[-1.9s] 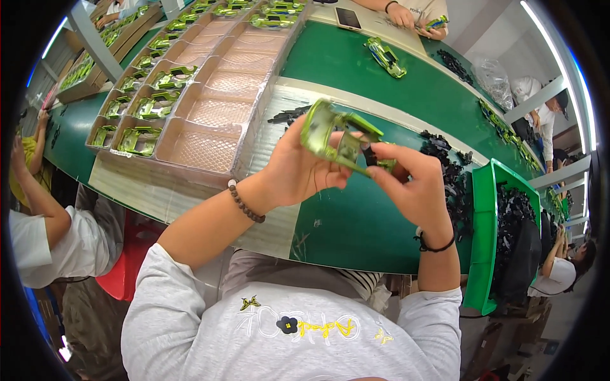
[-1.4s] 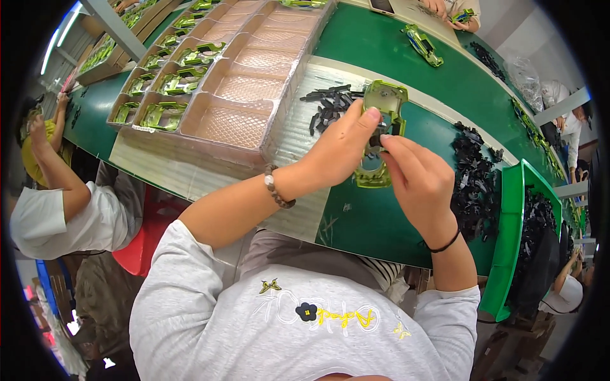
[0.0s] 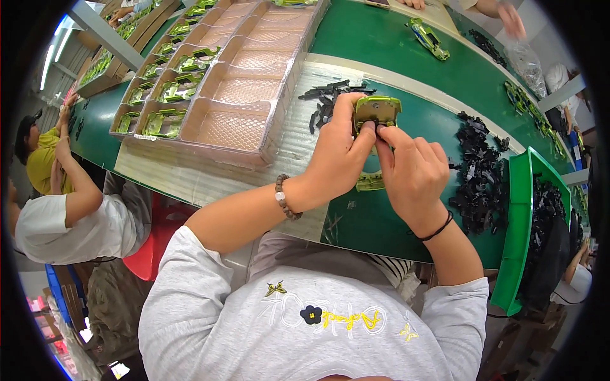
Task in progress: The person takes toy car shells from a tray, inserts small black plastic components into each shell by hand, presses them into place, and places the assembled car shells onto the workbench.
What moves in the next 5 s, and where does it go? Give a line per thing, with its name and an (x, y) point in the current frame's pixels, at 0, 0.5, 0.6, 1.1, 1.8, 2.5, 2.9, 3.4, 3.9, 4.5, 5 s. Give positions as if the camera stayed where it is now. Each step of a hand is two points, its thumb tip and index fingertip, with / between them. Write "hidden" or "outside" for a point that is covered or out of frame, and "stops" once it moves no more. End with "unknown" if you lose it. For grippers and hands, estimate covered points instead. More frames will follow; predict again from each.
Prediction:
green toy car shell: (376, 136) (375, 164) (377, 163) (380, 162) (322, 96) (350, 138) (350, 145) (352, 144) (351, 155) (346, 158) (339, 168)
wide black plastic insert: (377, 126) hidden hidden hidden (323, 79) (356, 117) (359, 124) (368, 126) (366, 141) (376, 138) (376, 145)
thin black plastic strip: hidden hidden hidden hidden hidden (409, 142) (413, 138) (411, 130) (384, 99) (382, 106) (381, 105)
left hand: (371, 123)/(368, 102) (373, 138)/(369, 119) (375, 138)/(371, 119) (377, 139)/(376, 121) (318, 67)/(326, 66) (349, 88)/(364, 101) (345, 88)/(379, 115) (346, 82)/(387, 111) (351, 95)/(387, 125) (359, 93)/(389, 120) (363, 92)/(390, 117)
right hand: (390, 142)/(387, 131) (380, 139)/(377, 122) (382, 137)/(377, 122) (387, 135)/(382, 125) (390, 137)/(391, 133) (418, 139)/(412, 126) (412, 140)/(403, 126) (418, 133)/(417, 126) (393, 107)/(393, 98) (391, 108)/(388, 101) (389, 111)/(387, 104)

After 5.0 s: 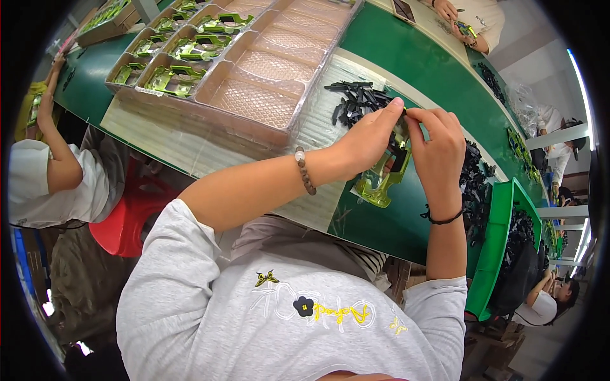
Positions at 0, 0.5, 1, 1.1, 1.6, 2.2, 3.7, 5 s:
green toy car shell: (388, 162) (403, 149) (460, 79) (419, 50) (463, 76) stops
green toy car shell: (224, 22) (224, 22) (256, 20) (203, 22) (366, 94) (411, 139) (404, 132) (371, 106)
wide black plastic insert: (394, 148) (410, 143) hidden hidden hidden hidden hidden hidden
wide black plastic insert: hidden hidden hidden hidden (444, 178) (428, 140) (404, 120) (368, 87)
left hand: (396, 97)/(409, 125) (380, 100)/(357, 83) (215, 36)/(229, 24) (207, 30)/(214, 8) (351, 51)/(393, 81) (381, 68)/(432, 121) (402, 121)/(408, 114) (366, 73)/(375, 80)
right hand: (412, 119)/(412, 113) (432, 126)/(423, 119) (450, 92)/(448, 90) (441, 75)/(439, 78) (445, 183)/(447, 176) (444, 157)/(438, 147) (410, 140)/(413, 136) (413, 138)/(411, 124)

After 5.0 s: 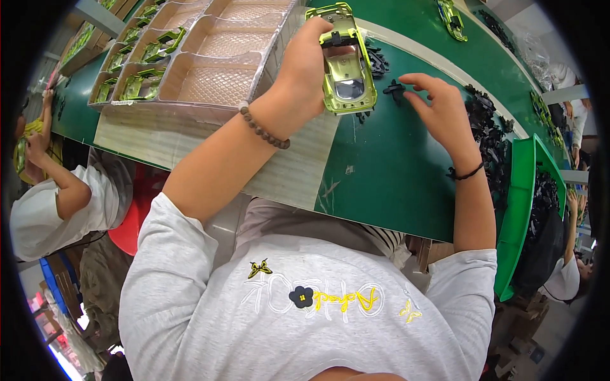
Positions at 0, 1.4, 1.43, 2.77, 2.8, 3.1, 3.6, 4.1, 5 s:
green toy car shell: (341, 59) (330, 93) (331, 92) outside outside outside stops
green toy car shell: (164, 46) (164, 46) (164, 46) (157, 51) (158, 49) (160, 46) outside (370, 59) (373, 77)
wide black plastic insert: (338, 40) (381, 81) (380, 81) hidden hidden hidden hidden hidden hidden
thin black plastic strip: (394, 89) (392, 40) (382, 40) hidden hidden hidden hidden hidden hidden
left hand: (329, 24)/(346, 31) (355, 28)/(386, 65) (356, 29)/(383, 66) (161, 50)/(172, 34) (158, 53)/(171, 34) (148, 69)/(154, 58) outside (338, 30)/(372, 31) (352, 38)/(375, 48)
right hand: (410, 91)/(404, 75) (410, 50)/(405, 35) (405, 48)/(399, 33) (431, 14)/(429, 13) (429, 13)/(426, 12) (433, 7)/(428, 12) (484, 116)/(485, 104) (482, 99)/(478, 83) (437, 77)/(431, 66)

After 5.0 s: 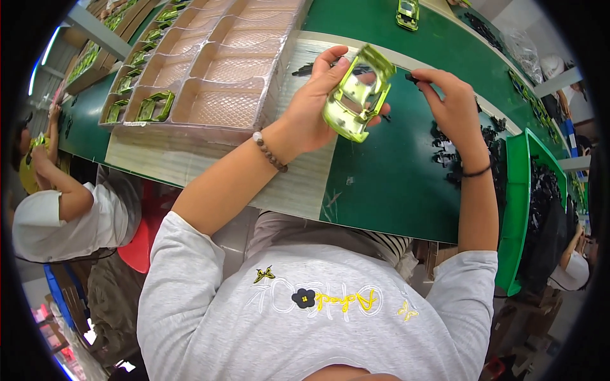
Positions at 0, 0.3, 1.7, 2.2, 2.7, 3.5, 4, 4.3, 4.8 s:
green toy car shell: (359, 92) (358, 92) (359, 94) (360, 94) (353, 80) (322, 87) (335, 98) (334, 96) (339, 86)
wide black plastic insert: (413, 78) (393, 94) (363, 80) (364, 86) (358, 66) (324, 70) (339, 82) (335, 80) (343, 74)
thin black plastic strip: hidden hidden hidden hidden hidden hidden (381, 104) (395, 105) (414, 61)
left hand: (341, 59)/(363, 65) (291, 39)/(375, 76) (360, 82)/(370, 74) (361, 86)/(356, 68) (344, 61)/(345, 45) (307, 40)/(341, 53) (323, 52)/(349, 64) (315, 48)/(349, 62) (314, 47)/(355, 61)
right hand: (422, 86)/(417, 76) (415, 102)/(403, 91) (380, 102)/(378, 93) (370, 81)/(367, 69) (375, 56)/(369, 50) (392, 150)/(381, 141) (391, 112)/(388, 101) (404, 111)/(398, 99) (415, 77)/(414, 56)

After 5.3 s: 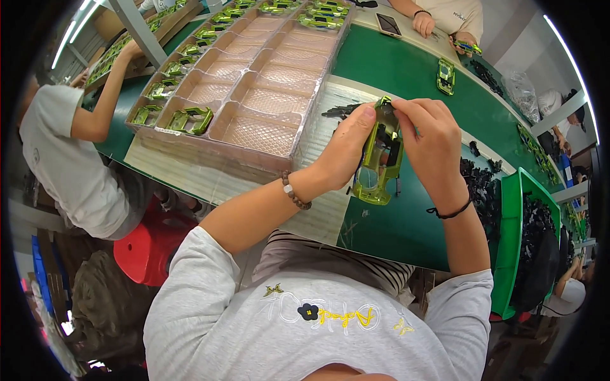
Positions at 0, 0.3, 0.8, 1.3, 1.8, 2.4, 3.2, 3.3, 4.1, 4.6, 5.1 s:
green toy car shell: (379, 150) (379, 154) (391, 161) (419, 59) (429, 79) stops
green toy car shell: (190, 120) (190, 120) (190, 120) (192, 117) (199, 107) (403, 162) (385, 148) (388, 148) (407, 146) (397, 168) (406, 141)
wide black plastic insert: hidden hidden hidden hidden hidden hidden (415, 180) (412, 181) (432, 162) (391, 161) (401, 126)
left hand: (367, 103)/(391, 112) (371, 105)/(393, 116) (378, 131)/(375, 130) (206, 129)/(203, 129) (230, 119)/(163, 75) (402, 129)/(425, 140) (379, 120)/(402, 126) (381, 121)/(404, 126) (368, 94)/(419, 122) (366, 93)/(410, 150) (383, 97)/(415, 127)
right hand: (404, 113)/(399, 103) (403, 114)/(404, 109) (401, 133)/(394, 121) (431, 83)/(430, 79) (432, 126)/(428, 122) (457, 176)/(451, 159) (423, 186)/(421, 173) (422, 185)/(420, 176) (444, 169)/(440, 160) (414, 180)/(404, 165) (414, 149)/(407, 132)

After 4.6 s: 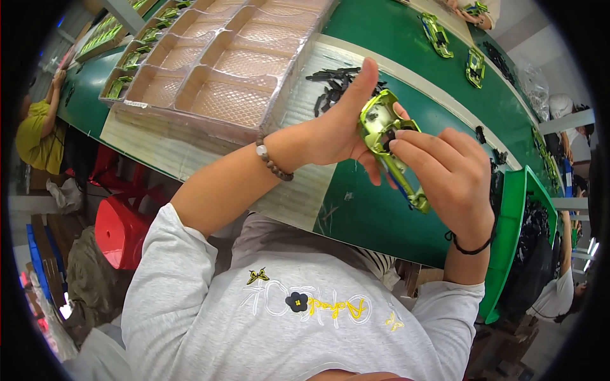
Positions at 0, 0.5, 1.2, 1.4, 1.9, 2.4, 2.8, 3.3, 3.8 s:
green toy car shell: (394, 148) (407, 115) (395, 122) (395, 119) (398, 122) (391, 122) (388, 120) (366, 102) (371, 104)
wide black plastic insert: (388, 138) (404, 97) (393, 109) (390, 106) (396, 101) (397, 106) (398, 103) (374, 85) (377, 84)
left hand: (362, 52)/(413, 126) (383, 58)/(421, 101) (376, 56)/(401, 105) (368, 51)/(395, 110) (378, 61)/(405, 94) (385, 95)/(378, 86) (390, 94)/(384, 78) (370, 75)/(373, 69) (372, 77)/(374, 72)
right hand: (413, 164)/(404, 145) (418, 127)/(411, 105) (413, 132)/(403, 114) (408, 132)/(398, 117) (410, 129)/(401, 109) (395, 120)/(415, 102) (419, 98)/(410, 80) (409, 168)/(404, 156) (409, 180)/(396, 169)

